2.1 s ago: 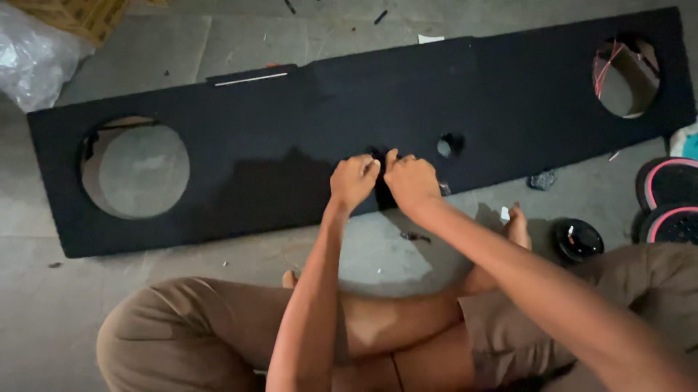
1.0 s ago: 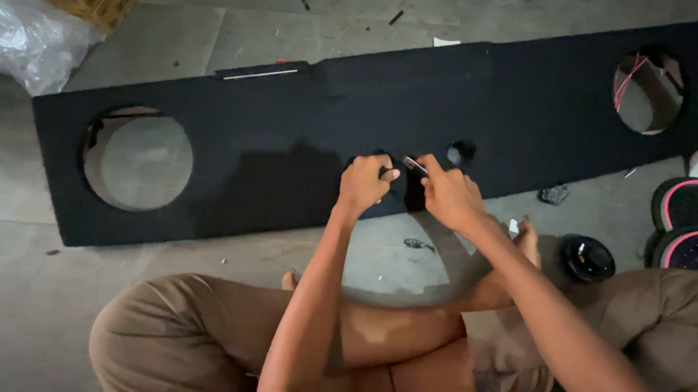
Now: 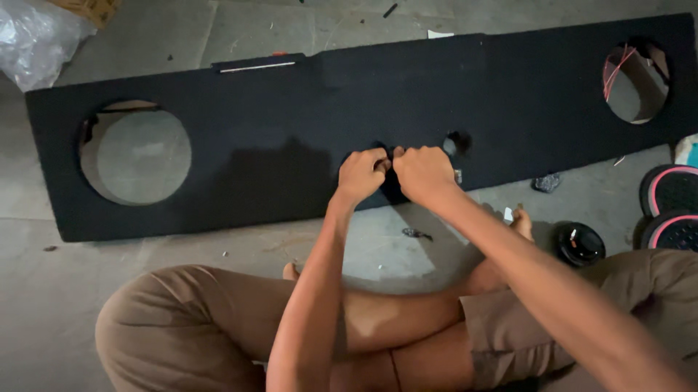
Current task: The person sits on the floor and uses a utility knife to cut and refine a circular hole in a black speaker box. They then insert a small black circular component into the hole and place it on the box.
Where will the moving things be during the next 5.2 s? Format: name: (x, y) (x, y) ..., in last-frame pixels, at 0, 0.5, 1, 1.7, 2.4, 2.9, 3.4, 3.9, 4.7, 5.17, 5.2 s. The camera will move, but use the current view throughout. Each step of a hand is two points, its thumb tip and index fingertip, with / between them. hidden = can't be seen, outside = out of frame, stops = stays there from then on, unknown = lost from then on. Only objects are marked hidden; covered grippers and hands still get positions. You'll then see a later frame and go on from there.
silver utility knife: (428, 169) (427, 175) (431, 181) (425, 178) (422, 183) (420, 181) hidden hidden hidden hidden hidden
left hand: (381, 163)/(386, 162) (380, 163)/(383, 163) (381, 162)/(384, 160) (385, 162)/(384, 162) (383, 163)/(382, 164) (384, 161)/(382, 160) (381, 155)/(380, 152) stops
right hand: (407, 170)/(404, 154) (407, 174)/(405, 163) (414, 181)/(414, 169) (407, 180)/(405, 163) (408, 187)/(408, 168) (407, 183)/(407, 173) (402, 183)/(401, 171) (405, 188)/(405, 175) (398, 179)/(398, 174) stops

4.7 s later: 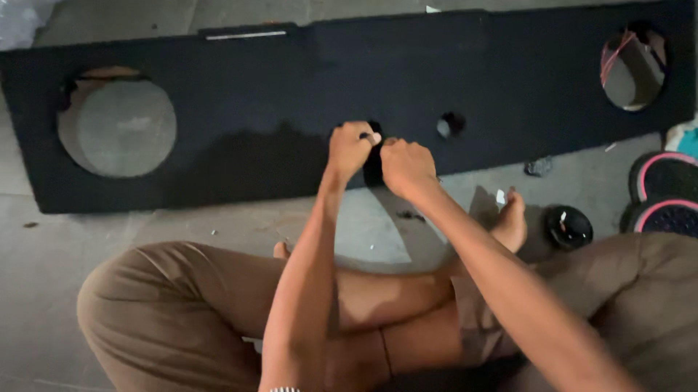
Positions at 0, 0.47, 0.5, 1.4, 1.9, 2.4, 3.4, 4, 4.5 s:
silver utility knife: hidden hidden hidden hidden hidden (396, 169) (427, 156) (424, 168) (409, 175)
left hand: (376, 135)/(372, 135) (375, 134)/(371, 136) (375, 133)/(370, 134) (370, 128)/(365, 130) (371, 131)/(365, 131) (372, 131)/(366, 130) (376, 158)/(379, 143) (370, 151)/(378, 145) (377, 158)/(371, 151)
right hand: (392, 162)/(392, 157) (391, 162)/(392, 158) (392, 162)/(393, 159) (392, 170)/(394, 160) (389, 166)/(387, 159) (398, 177)/(398, 169) (425, 149)/(427, 146) (420, 156)/(418, 153) (411, 172)/(405, 145)

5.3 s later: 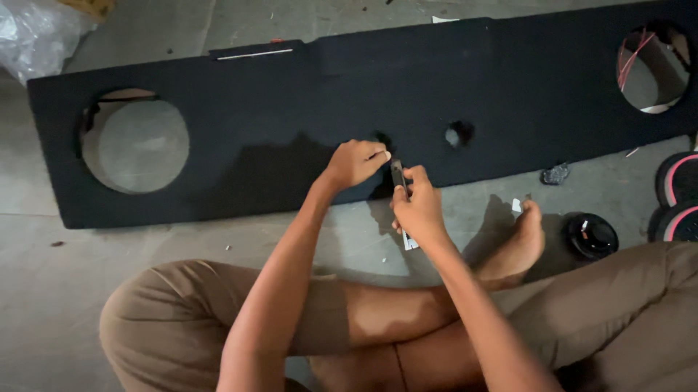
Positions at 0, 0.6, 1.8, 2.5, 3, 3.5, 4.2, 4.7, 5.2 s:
silver utility knife: (401, 196) (396, 198) (392, 200) (391, 197) (393, 193) (394, 193) (393, 192) (392, 194) (390, 186)

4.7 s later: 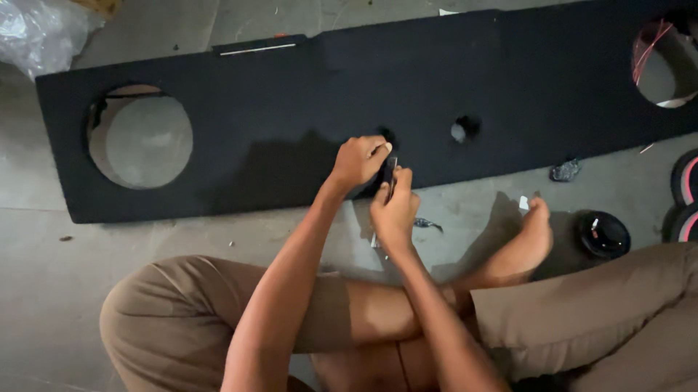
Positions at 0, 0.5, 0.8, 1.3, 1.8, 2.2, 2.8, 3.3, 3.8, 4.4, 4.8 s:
silver utility knife: (388, 191) (387, 182) (386, 187) (387, 181) (388, 178) (384, 183) (387, 183) (385, 176) (386, 176) (380, 162) (415, 162)
left hand: (386, 144)/(383, 148) (387, 142)/(382, 146) (386, 143)/(382, 147) (385, 145)/(383, 148) (385, 142)/(381, 147) (385, 141)/(381, 147) (384, 140)/(379, 149) (381, 142)/(379, 146) (381, 142)/(378, 146) (381, 144)/(376, 147) (376, 129)/(373, 156)
right hand: (384, 178)/(391, 167) (384, 180)/(390, 169) (384, 179)/(390, 167) (386, 179)/(392, 169) (386, 173)/(390, 166) (383, 178)/(388, 168) (385, 172)/(390, 163) (383, 174)/(388, 165) (385, 169)/(389, 161) (371, 173)/(385, 153) (420, 168)/(424, 153)

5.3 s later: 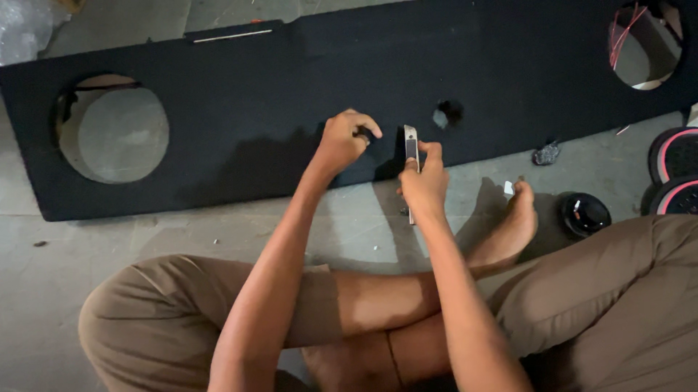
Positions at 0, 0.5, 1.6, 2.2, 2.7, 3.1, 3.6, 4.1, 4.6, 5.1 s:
silver utility knife: (411, 166) (406, 165) (387, 176) (383, 173) (381, 170) stops
left hand: (365, 138)/(378, 132) (364, 150)/(362, 136) (363, 143)/(362, 140) (360, 142)/(356, 142) (361, 141)/(358, 142) (360, 139)/(360, 139) (361, 139)/(360, 140) (362, 136)/(361, 138) (364, 139)/(360, 142) (361, 140)/(357, 142)
right hand: (412, 160)/(417, 149) (405, 160)/(408, 149) (378, 167)/(376, 142) (381, 168)/(373, 150) (376, 161)/(373, 140) (376, 160)/(373, 137) (375, 163)/(372, 138) (380, 165)/(377, 141) (377, 166)/(377, 142) (375, 169)/(374, 146)

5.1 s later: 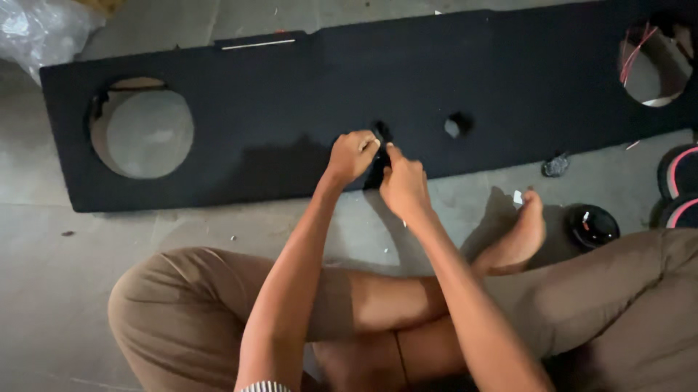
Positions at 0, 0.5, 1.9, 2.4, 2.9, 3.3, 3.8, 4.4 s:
silver utility knife: (390, 174) (386, 174) (409, 184) (422, 170) (417, 131) (414, 130) (410, 130) (414, 180)
small black round cutout piece: hidden hidden (382, 137) (383, 133) (374, 134) (385, 147) (371, 139) (338, 132)
left hand: (376, 145)/(372, 146) (372, 142)/(370, 143) (380, 148)/(384, 137) (385, 125)/(391, 140) (376, 130)/(380, 149) (390, 144)/(391, 148) (374, 137)/(376, 151) (369, 155)/(372, 146)
right hand: (390, 173)/(389, 150) (386, 172)/(387, 149) (405, 173)/(413, 153) (415, 168)/(425, 154) (376, 163)/(434, 109) (394, 150)/(434, 106) (379, 158)/(431, 108) (407, 173)/(409, 161)

